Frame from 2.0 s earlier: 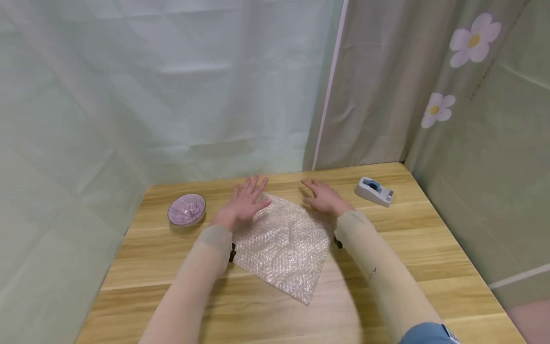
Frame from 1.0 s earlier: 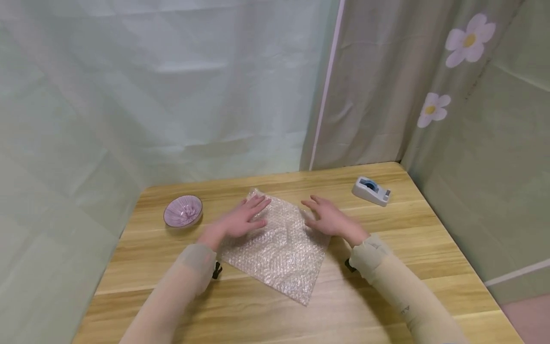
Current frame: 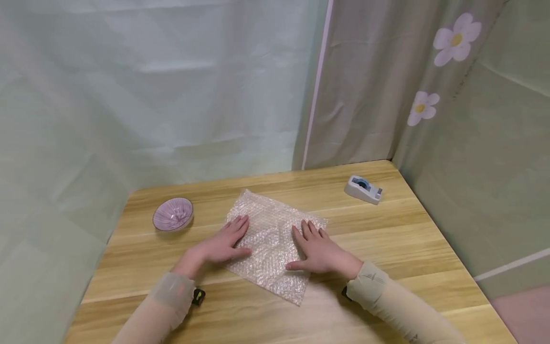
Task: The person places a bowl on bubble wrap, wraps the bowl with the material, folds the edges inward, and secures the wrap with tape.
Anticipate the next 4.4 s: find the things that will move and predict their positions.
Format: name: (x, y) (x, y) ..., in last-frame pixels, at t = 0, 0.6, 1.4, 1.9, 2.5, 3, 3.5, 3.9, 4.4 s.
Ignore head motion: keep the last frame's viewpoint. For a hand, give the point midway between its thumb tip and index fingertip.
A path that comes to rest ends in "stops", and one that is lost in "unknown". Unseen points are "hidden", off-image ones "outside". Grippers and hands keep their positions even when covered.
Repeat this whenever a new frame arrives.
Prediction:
clear bubble wrap sheet: (269, 244) (268, 241) (276, 232) stops
left hand: (240, 235) (236, 238) (243, 246) (248, 248) (244, 255) (243, 256) (241, 258) (233, 249) (164, 207)
right hand: (280, 246) (283, 251) (297, 232) (302, 239) (306, 242) stops

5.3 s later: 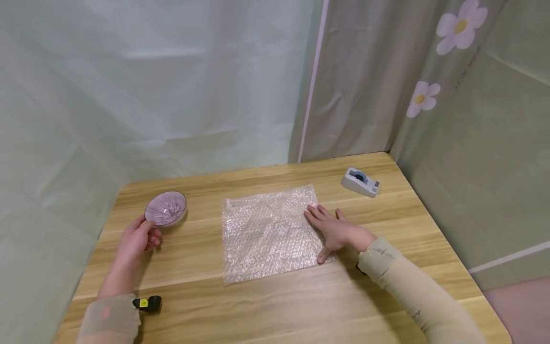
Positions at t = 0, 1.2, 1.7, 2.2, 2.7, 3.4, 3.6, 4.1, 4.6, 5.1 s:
purple striped bowl: (166, 209) (165, 210) (165, 210) (165, 211) (166, 209) (188, 206) (197, 205) (226, 207) (251, 211) (273, 217)
left hand: (140, 218) (151, 219) (150, 220) (149, 220) (151, 219) (170, 214) (178, 214) (207, 215) (232, 216) (252, 219)

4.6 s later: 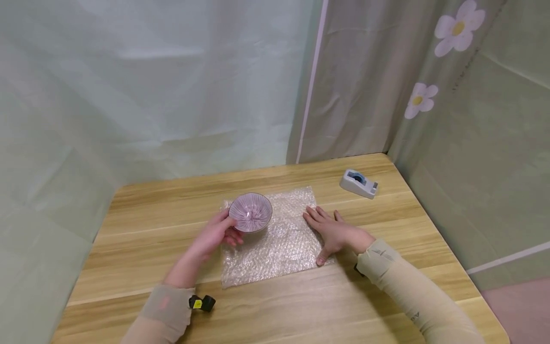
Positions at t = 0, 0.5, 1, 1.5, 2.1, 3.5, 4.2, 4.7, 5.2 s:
purple striped bowl: (250, 213) (272, 219) (279, 221) stops
left hand: (230, 219) (251, 221) (257, 224) (257, 225) (257, 225) (250, 233) (250, 239) stops

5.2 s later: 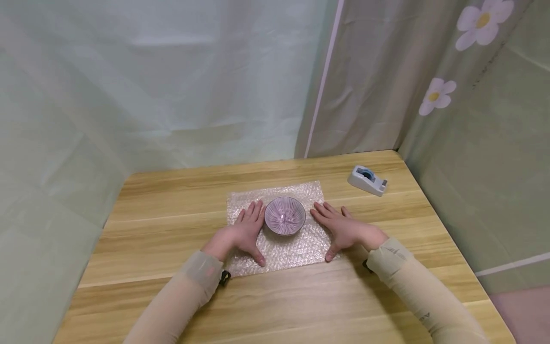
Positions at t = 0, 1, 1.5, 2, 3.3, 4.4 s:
right hand: (310, 235) (320, 245) (320, 246) (316, 234) (320, 232) (313, 226)

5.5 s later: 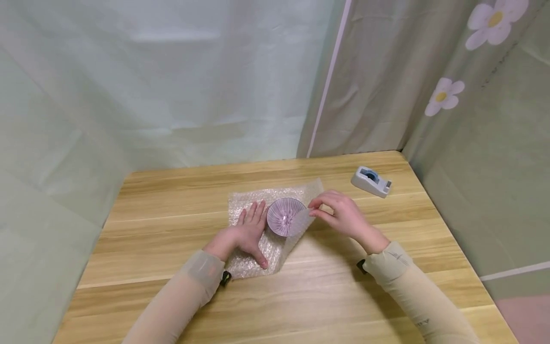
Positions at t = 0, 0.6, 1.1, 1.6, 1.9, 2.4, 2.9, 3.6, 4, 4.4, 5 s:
left hand: (258, 236) (257, 237) (258, 237) (258, 237) (257, 236) (258, 236) (259, 236) (261, 225) (263, 214) (276, 227) (281, 230)
right hand: (301, 212) (292, 208) (286, 206) (284, 212) (284, 214) (284, 219) (284, 219) (285, 218) stops

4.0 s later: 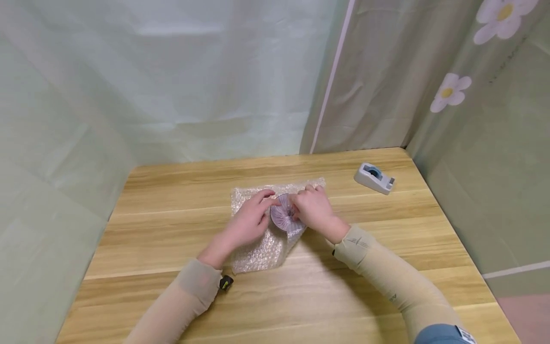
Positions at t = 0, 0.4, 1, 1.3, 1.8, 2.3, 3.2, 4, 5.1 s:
left hand: (264, 210) (277, 223) (282, 227) stops
right hand: (286, 213) (286, 213) (288, 211) (287, 212) (286, 208) (310, 177) (315, 181) (314, 181) (312, 176)

